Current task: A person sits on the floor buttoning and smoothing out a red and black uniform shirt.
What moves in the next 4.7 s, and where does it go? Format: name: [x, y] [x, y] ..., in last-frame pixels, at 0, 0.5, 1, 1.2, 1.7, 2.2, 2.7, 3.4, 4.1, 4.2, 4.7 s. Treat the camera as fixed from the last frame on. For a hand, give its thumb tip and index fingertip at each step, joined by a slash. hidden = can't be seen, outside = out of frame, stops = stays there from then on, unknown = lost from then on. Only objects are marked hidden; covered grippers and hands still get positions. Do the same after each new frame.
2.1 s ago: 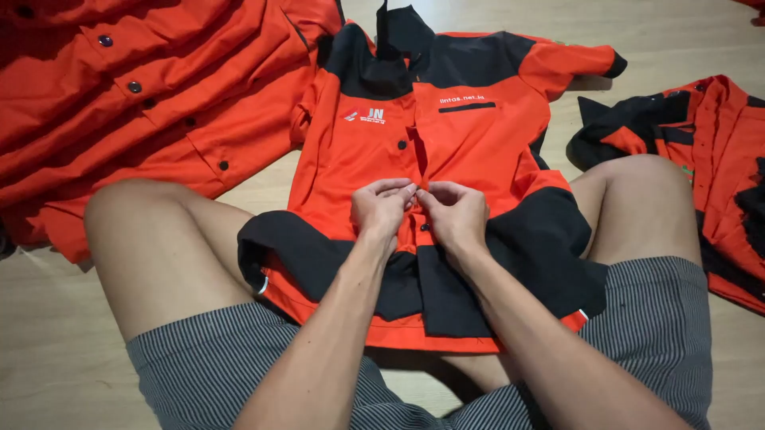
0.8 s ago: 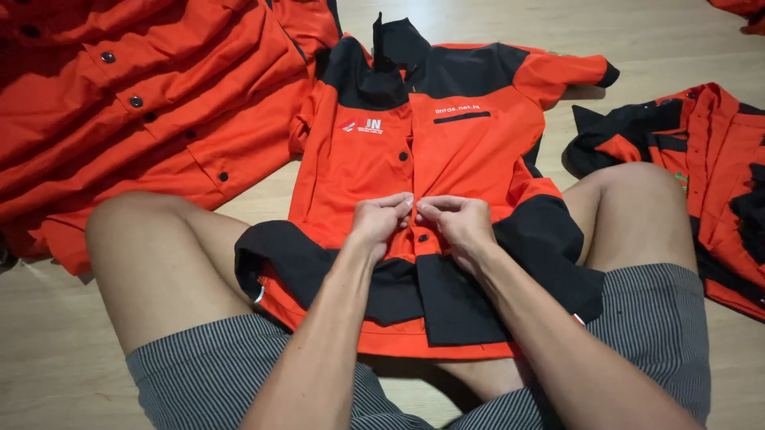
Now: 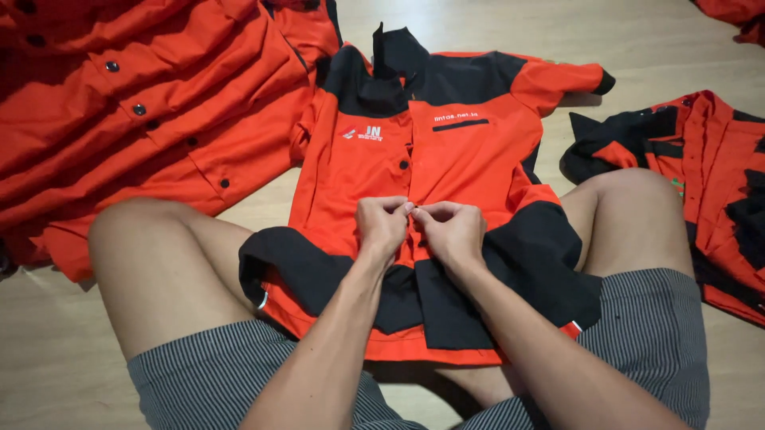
red and black uniform shirt: [412, 198] [415, 198] [416, 198] [417, 199] [416, 214] [417, 226] [418, 236] [422, 231] stops
left hand: [408, 207]/[407, 199] [412, 213]/[412, 204] [411, 212]/[414, 206] [417, 204]/[418, 198] [413, 247]/[403, 220] [400, 200]/[395, 197] [402, 218]/[402, 213] [412, 205]/[414, 202] [418, 201]/[416, 200] stops
right hand: [419, 211]/[419, 206] [421, 215]/[422, 212] [424, 213]/[423, 213] [421, 204]/[422, 202] [431, 246]/[448, 218] [409, 200]/[428, 187] [428, 216]/[443, 217] [418, 210]/[425, 208] [425, 199]/[430, 198] [424, 198]/[431, 197] [422, 207]/[433, 198]

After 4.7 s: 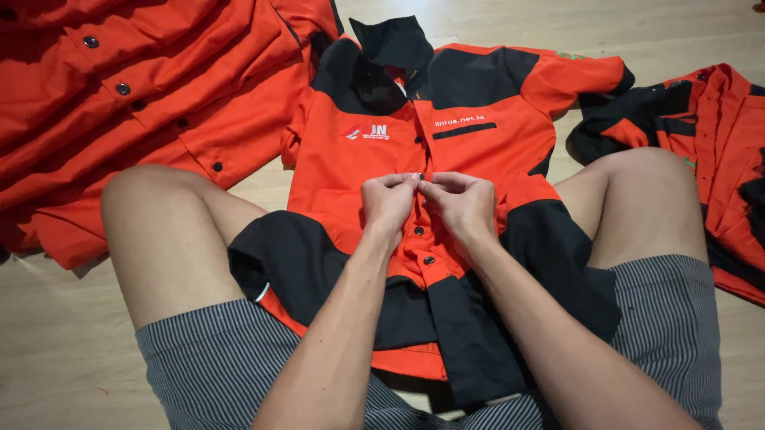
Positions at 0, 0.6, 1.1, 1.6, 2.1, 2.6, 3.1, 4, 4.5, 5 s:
red and black uniform shirt: [421, 215] [422, 217] [422, 217] [424, 216] [421, 225] [420, 226] [421, 231] stops
left hand: [418, 178]/[416, 177] [416, 188]/[421, 186] [425, 180]/[423, 183] [418, 172]/[423, 184] [402, 217]/[358, 190] [397, 163]/[402, 158] [412, 168]/[410, 166] [407, 166]/[407, 160] [410, 163]/[412, 158] [409, 152]/[414, 156]
right hand: [420, 190]/[432, 180] [420, 183]/[424, 176] [418, 185]/[422, 181] [433, 186]/[430, 181] [439, 231]/[464, 189] [418, 165]/[427, 162] [421, 166]/[422, 165] [407, 172]/[418, 158] [415, 167]/[423, 159] [416, 170]/[423, 163]

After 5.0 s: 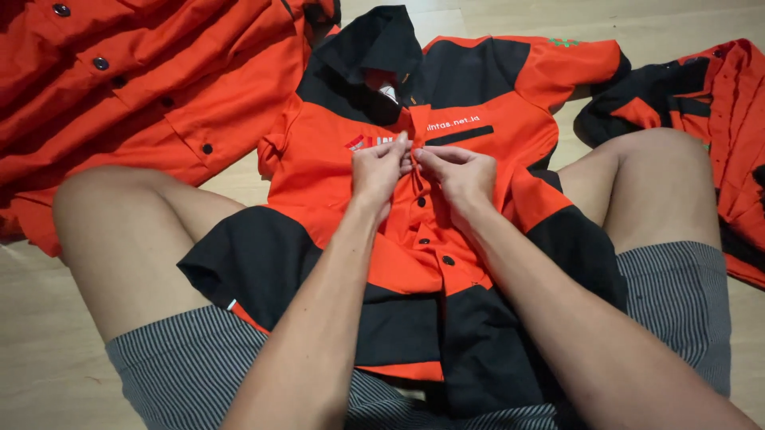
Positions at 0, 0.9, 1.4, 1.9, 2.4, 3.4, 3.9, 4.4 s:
red and black uniform shirt: [422, 219] [422, 220] [422, 219] [416, 233] stops
left hand: [407, 134]/[412, 139] [416, 148]/[411, 142] [401, 163]/[392, 154] [351, 169]/[357, 172] [386, 155]/[379, 145] [395, 142]/[396, 138] stops
right hand: [415, 153]/[422, 146] [425, 155]/[423, 148] [428, 156]/[424, 149] [430, 143]/[430, 149] [401, 157]/[415, 155] [408, 144]/[407, 136] [407, 146]/[409, 133] [402, 152]/[407, 137]

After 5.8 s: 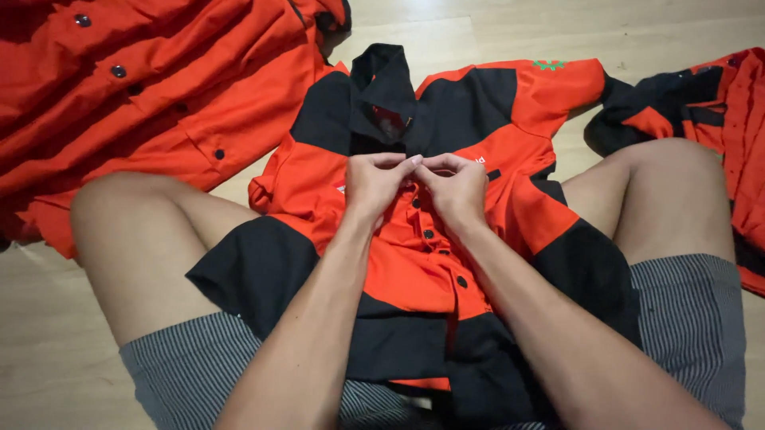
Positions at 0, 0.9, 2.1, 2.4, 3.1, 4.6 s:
left hand: [417, 158]/[405, 152] [429, 151]/[427, 157] [404, 201]/[365, 153] [307, 136]/[315, 139] [351, 128]/[345, 118] [379, 180]/[342, 111]
right hand: [411, 161]/[416, 162] [438, 160]/[438, 159] [414, 191]/[464, 164] [452, 143]/[472, 131] [453, 173]/[500, 144] [409, 135]/[467, 116]

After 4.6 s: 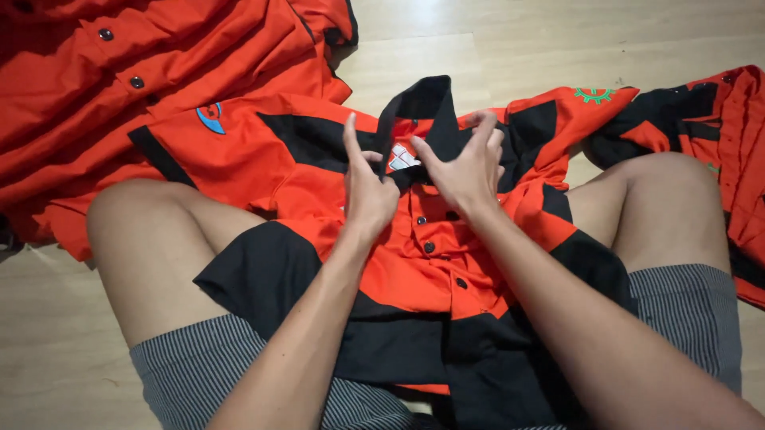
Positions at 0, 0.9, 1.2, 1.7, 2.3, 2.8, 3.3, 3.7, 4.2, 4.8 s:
left hand: [384, 184]/[349, 117] [369, 170]/[372, 133] [373, 156]/[372, 129] [365, 136]/[367, 124] [368, 137]/[366, 129] [348, 119]/[356, 109] [364, 128]/[370, 128] [385, 143]/[369, 145] [346, 131]/[341, 97] [395, 140]/[398, 131]
right hand: [413, 141]/[469, 123] [466, 152]/[468, 143] [485, 150]/[472, 136] [458, 134]/[456, 131] [466, 97]/[462, 112] [482, 93]/[467, 107] [465, 132]/[463, 116] [475, 105]/[474, 119] [491, 140]/[494, 106] [434, 143]/[438, 133]

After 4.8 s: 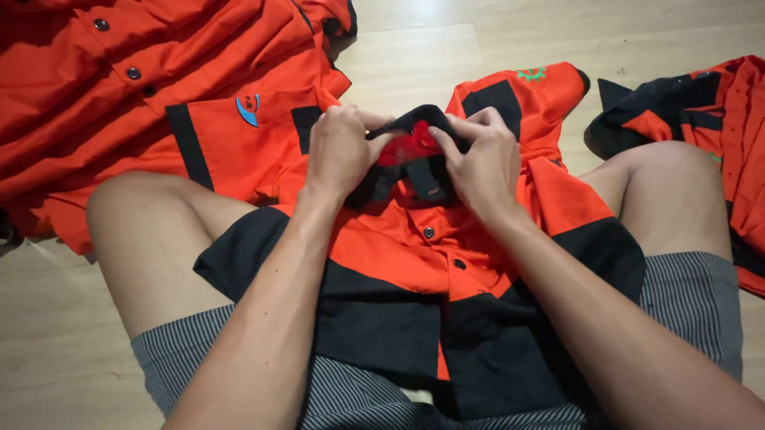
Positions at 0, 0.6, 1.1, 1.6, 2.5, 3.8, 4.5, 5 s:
red and black uniform shirt: [428, 234] [429, 234] [430, 232] [430, 226] [443, 219] [448, 179] outside [455, 110]
left hand: [396, 131]/[399, 121] [375, 121]/[361, 81] [373, 124]/[356, 90] [371, 66]/[366, 48] [338, 121]/[302, 108] [277, 68]/[265, 114] outside [327, 125]/[315, 121]
right hand: [435, 134]/[439, 123] [456, 123]/[462, 106] [496, 101]/[478, 91] [448, 67]/[485, 29] [477, 209]/[531, 161] [592, 74]/[575, 105] outside [562, 119]/[607, 125]

